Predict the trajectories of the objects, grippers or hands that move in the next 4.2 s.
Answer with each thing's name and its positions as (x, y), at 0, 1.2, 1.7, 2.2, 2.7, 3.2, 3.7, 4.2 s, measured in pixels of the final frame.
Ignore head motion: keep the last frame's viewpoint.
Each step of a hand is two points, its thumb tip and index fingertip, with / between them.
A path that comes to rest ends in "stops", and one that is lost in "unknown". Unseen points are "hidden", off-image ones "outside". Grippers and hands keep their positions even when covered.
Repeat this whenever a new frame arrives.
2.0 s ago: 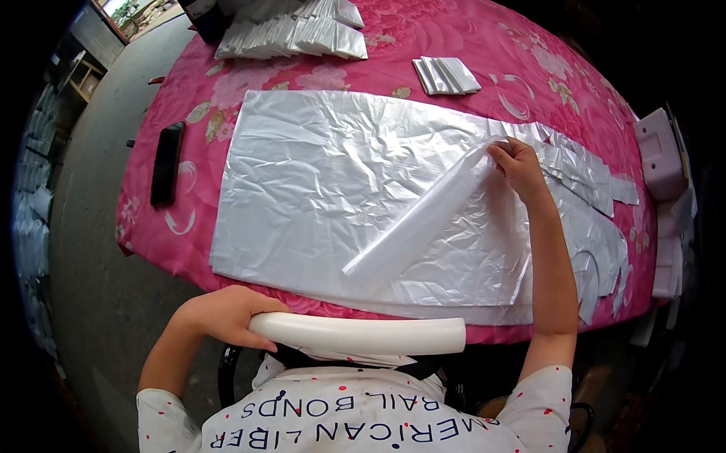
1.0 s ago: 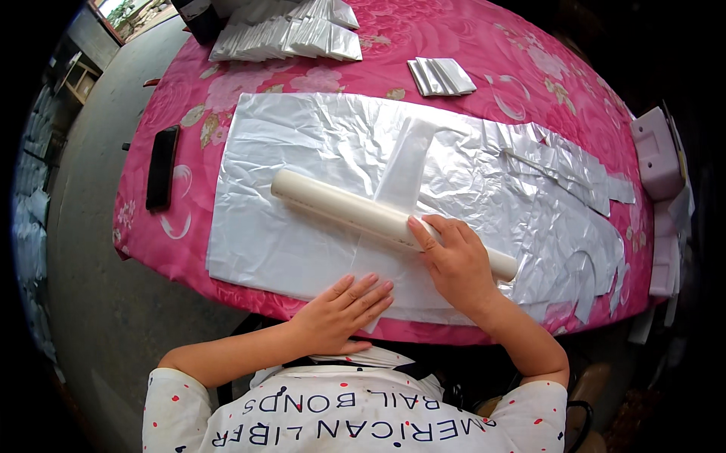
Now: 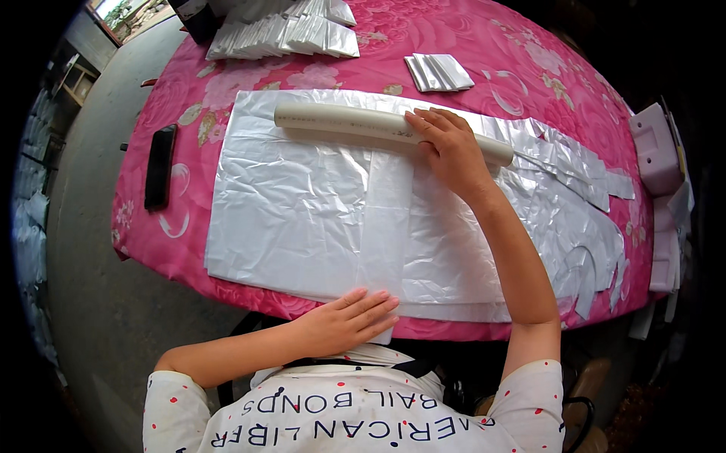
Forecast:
folded translucent plastic apron: (386, 221) (390, 199) (389, 199) (380, 239) (382, 239) (377, 237) (377, 213) (377, 260)
left hand: (362, 335)/(392, 316) (392, 269)/(386, 214) (375, 255)/(382, 208) (350, 278)/(373, 255) (354, 296)/(375, 251) (381, 337)/(395, 283) (378, 311)/(392, 253) (348, 304)/(345, 273)
right hand: (426, 146)/(407, 119) (398, 226)/(405, 235) (403, 241)/(390, 201) (399, 266)/(386, 252) (412, 266)/(398, 246) (388, 216)/(388, 184) (400, 188)/(397, 169) (393, 336)/(376, 327)

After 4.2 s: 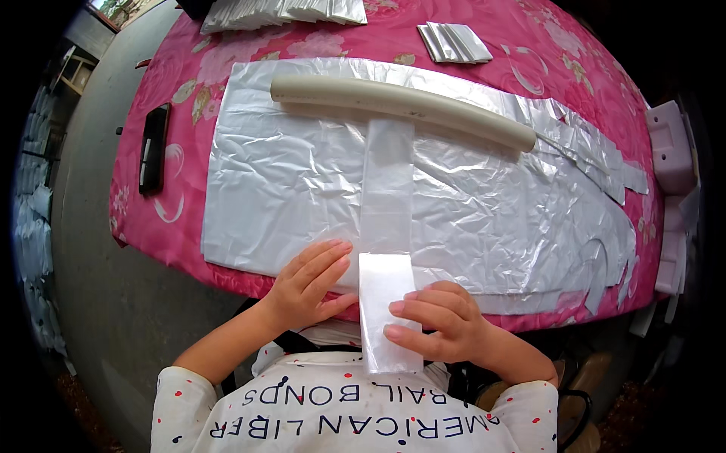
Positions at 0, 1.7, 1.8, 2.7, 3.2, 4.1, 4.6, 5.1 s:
folded translucent plastic apron: (387, 247) (391, 204) (392, 205) (390, 201) (394, 214) (387, 219) (395, 218) (399, 224)
left hand: (354, 291)/(351, 259) (411, 289)/(391, 213) (411, 289)/(390, 213) (359, 271)/(370, 258) (364, 293)/(372, 285) (374, 243)/(361, 193) (389, 241)/(384, 180) (416, 266)/(394, 185)
right hand: (401, 329)/(383, 323) (399, 251)/(417, 249) (401, 252)/(419, 249) (408, 255)/(427, 251) (421, 261)/(409, 244) (407, 230)/(412, 238) (406, 222)/(413, 238) (410, 247)/(424, 241)

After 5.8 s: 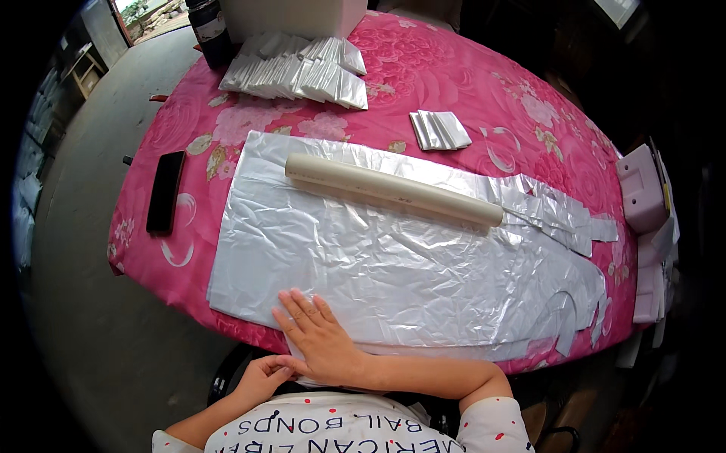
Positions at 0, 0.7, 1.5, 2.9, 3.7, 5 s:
white plastic pipe: (395, 189) (395, 189) (395, 264) (466, 291) stops
folded translucent plastic apron: (309, 345) (454, 129) (475, 136) stops
thin translucent plastic apron sheet: hidden hidden (427, 247) (435, 258) (397, 289) (424, 295)
left hand: (293, 368)/(299, 363) (309, 357)/(309, 338) (389, 330)/(398, 269) (473, 357)/(493, 312) (339, 288)/(340, 294) (393, 321)/(383, 315)
right hand: (282, 355)/(280, 307) (470, 138)/(470, 133) (446, 315)/(446, 282) (569, 298)/(572, 298) (452, 365)/(461, 354) (442, 323)/(442, 319)

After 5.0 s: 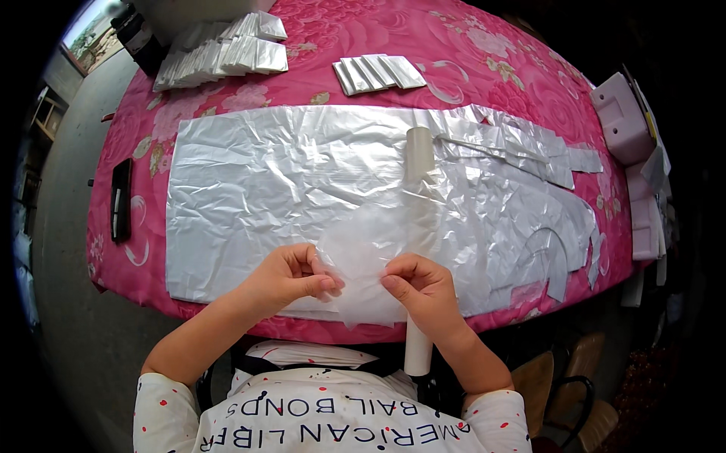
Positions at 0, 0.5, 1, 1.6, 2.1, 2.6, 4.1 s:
white plastic pipe: (421, 243) (421, 243) (421, 244) (420, 245) (415, 244) (421, 246) (404, 251)
thin translucent plastic apron sheet: (363, 249) (376, 242) (352, 213) (360, 201) (366, 198) (368, 190) (353, 206)
left hand: (331, 282)/(320, 277) (249, 243)/(248, 230) (195, 216)/(195, 202) (399, 263)/(408, 215) (401, 262)/(397, 211) (402, 265)/(401, 213) (335, 134)/(358, 149)
right hand: (389, 278)/(387, 273) (608, 236)/(609, 232) (407, 344)/(427, 334) (409, 343)/(422, 337) (417, 173)/(416, 187) (573, 127)/(571, 113) (394, 282)/(388, 228)

